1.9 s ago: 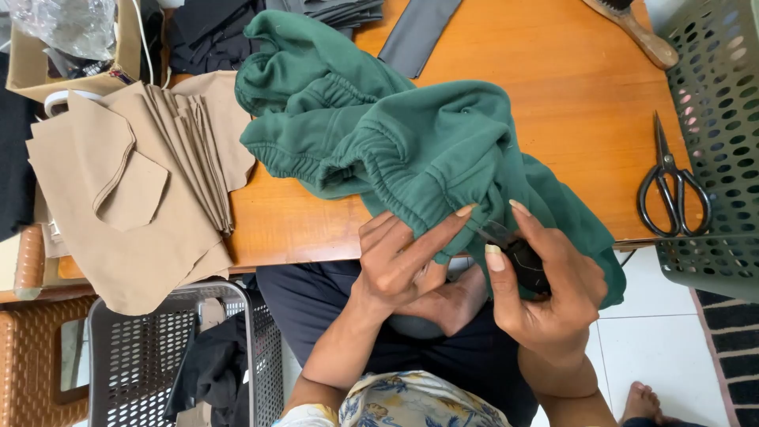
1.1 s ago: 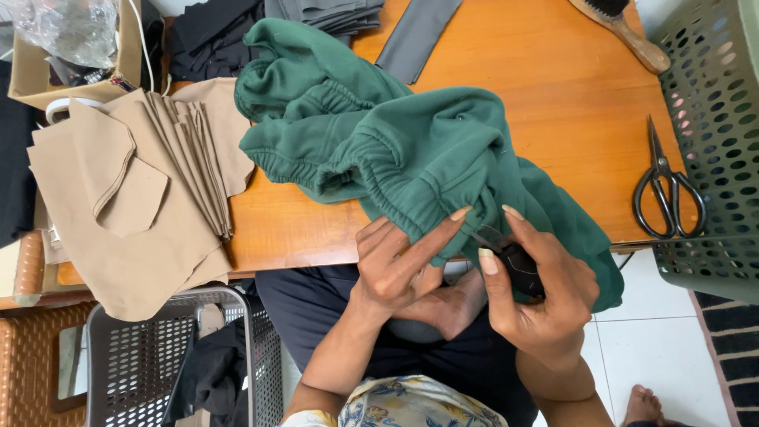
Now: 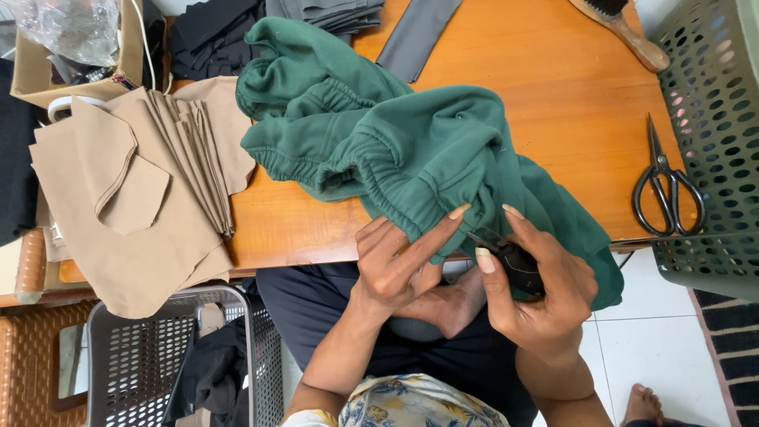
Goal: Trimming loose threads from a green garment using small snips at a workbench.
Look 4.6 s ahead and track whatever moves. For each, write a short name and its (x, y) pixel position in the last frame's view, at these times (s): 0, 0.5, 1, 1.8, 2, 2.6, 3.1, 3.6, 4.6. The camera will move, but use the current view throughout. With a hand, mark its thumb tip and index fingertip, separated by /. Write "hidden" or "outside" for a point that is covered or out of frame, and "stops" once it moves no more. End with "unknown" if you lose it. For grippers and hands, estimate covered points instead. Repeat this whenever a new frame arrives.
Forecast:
left hand: (419, 245)/(459, 218) (417, 241)/(458, 218) (439, 226)/(454, 215) (438, 227)/(451, 223) (441, 228)/(451, 225) (440, 227)/(453, 223) (441, 227)/(453, 223) stops

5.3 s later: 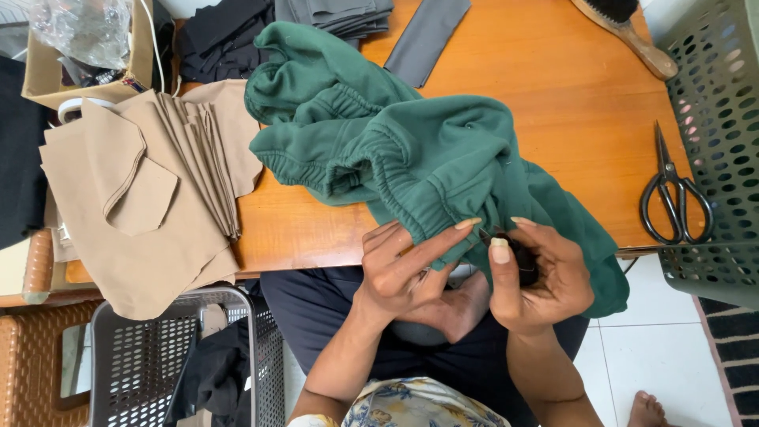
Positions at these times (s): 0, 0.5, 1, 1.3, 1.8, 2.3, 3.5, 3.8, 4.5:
small black thread snips: (518, 256) (510, 270) (524, 263) (519, 250) (515, 246) (520, 245) (524, 271) (504, 270) (486, 248)
left hand: (452, 233)/(469, 226) (450, 235)/(470, 230) (475, 246)/(473, 226) (463, 232)/(441, 200) (461, 233)/(465, 221) (454, 208)/(455, 214) (456, 234)/(461, 236) (455, 229)/(462, 231) (454, 227)/(458, 230)
right hand: (500, 243)/(526, 225) (490, 259)/(510, 245) (502, 249)/(524, 235) (496, 236)/(514, 223) (490, 233)/(508, 221) (496, 232)/(513, 218) (500, 258)/(515, 242) (488, 263)/(498, 246) (491, 248)/(494, 235)

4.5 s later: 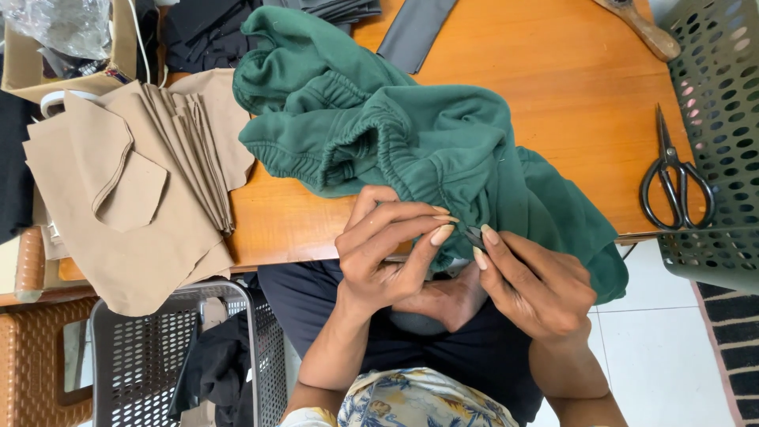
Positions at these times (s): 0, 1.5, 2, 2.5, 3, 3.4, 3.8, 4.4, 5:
small black thread snips: (480, 241) (475, 238) (473, 237) (473, 237) (495, 242) (499, 255) (520, 263) (500, 241) (528, 209)
left hand: (446, 221)/(450, 224) (447, 229)/(437, 205) (447, 229)/(441, 208) (445, 231)/(440, 213) (442, 229)/(436, 211) (446, 238)/(441, 221) (430, 226)/(416, 202) (407, 220)/(425, 233) (465, 247)/(428, 213)
right hand: (485, 241)/(488, 227) (488, 240)/(484, 232) (486, 237)/(483, 235) (491, 247)/(477, 247) (495, 249)/(506, 238) (455, 233)/(476, 214) (481, 232)/(494, 238) (461, 228)/(472, 206) (492, 187)/(500, 193)

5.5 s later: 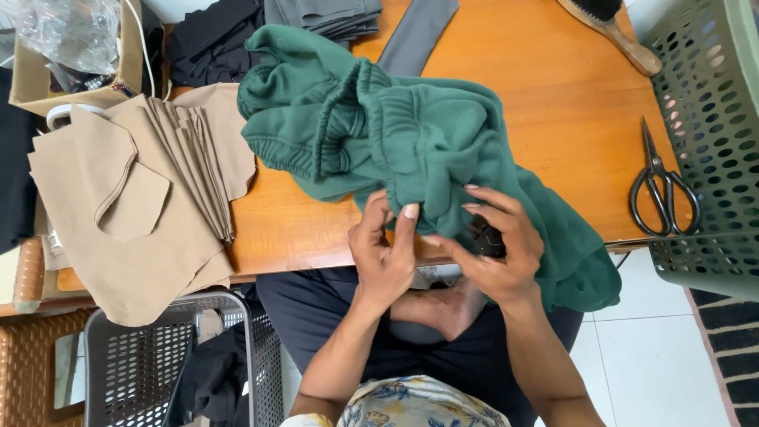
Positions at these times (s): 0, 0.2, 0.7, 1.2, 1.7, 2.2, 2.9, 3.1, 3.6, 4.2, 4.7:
green sweatpants: (421, 148) (418, 141) (417, 132) (415, 129) (435, 114) (437, 127) (429, 136) (429, 142) (421, 147) (419, 142) (424, 135)
small black thread snips: (486, 235) (534, 216) (573, 170) (554, 166) (612, 163) (651, 105) (556, 187) (478, 211) (455, 203) (495, 236) (559, 213)
left hand: (406, 204)/(411, 211) (384, 190)/(394, 191) (379, 171)/(370, 158) (472, 227)/(436, 212) (382, 147)/(376, 119) (341, 182)/(324, 178) (375, 154)/(376, 168) (406, 197)/(393, 212) (409, 210)/(388, 192) (359, 147)/(333, 121) (336, 140)/(343, 133)
right hand: (434, 228)/(467, 207) (492, 189)/(519, 196) (542, 144)/(570, 145) (524, 135)/(547, 140) (579, 136)/(600, 141) (629, 69)/(636, 83) (533, 146)/(555, 166) (437, 177)/(477, 213) (415, 189)/(455, 203) (464, 194)/(487, 240) (535, 154)/(539, 212)

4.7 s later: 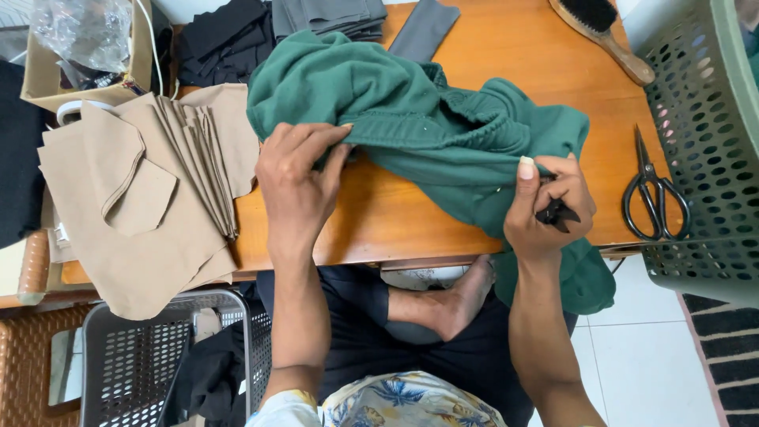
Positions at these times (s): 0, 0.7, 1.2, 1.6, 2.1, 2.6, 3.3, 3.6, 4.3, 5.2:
green sweatpants: (427, 136) (434, 157) (427, 163) (425, 164) (426, 159) (428, 159) (426, 161) (427, 161) (424, 157) (423, 166)
small black thread snips: (555, 213) (555, 254) (473, 198) (476, 188) (490, 253) (486, 268) (497, 252) (506, 246) (511, 270) (471, 254)
left hand: (342, 141)/(349, 133) (362, 164)/(340, 173) (384, 208)/(380, 203) (392, 224)/(397, 226) (415, 226)/(425, 223) (426, 227)/(442, 227) (442, 232)/(441, 225) (444, 233)/(437, 223) (430, 225)/(428, 209) (436, 246)/(406, 221)
right hand: (533, 157)/(536, 213) (512, 205)/(546, 265) (431, 199)/(438, 169) (429, 192)/(433, 172) (440, 224)/(447, 204) (447, 221)/(445, 213) (460, 220)/(457, 232) (464, 223)/(466, 235) (494, 267)/(500, 220) (464, 262)/(474, 246)

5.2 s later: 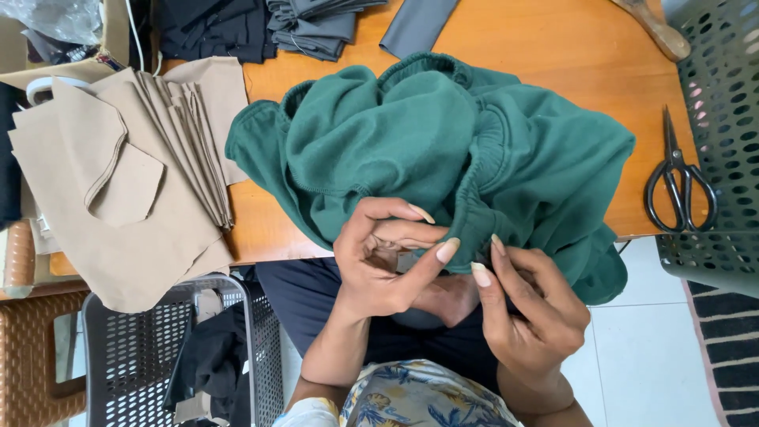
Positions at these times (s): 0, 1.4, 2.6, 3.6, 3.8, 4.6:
small black thread snips: (489, 255) (520, 284) (490, 262) (522, 291) (535, 283) (509, 285)
left hand: (451, 247)/(418, 220) (457, 263)/(400, 264) (456, 257)/(405, 253) (476, 237)/(449, 208) (470, 237)/(439, 211) (470, 231)/(420, 229)
right hand: (481, 264)/(493, 246) (486, 271)/(493, 255) (490, 273)/(501, 256) (483, 253)/(491, 256) (494, 249)/(505, 253) (501, 288)/(512, 254)

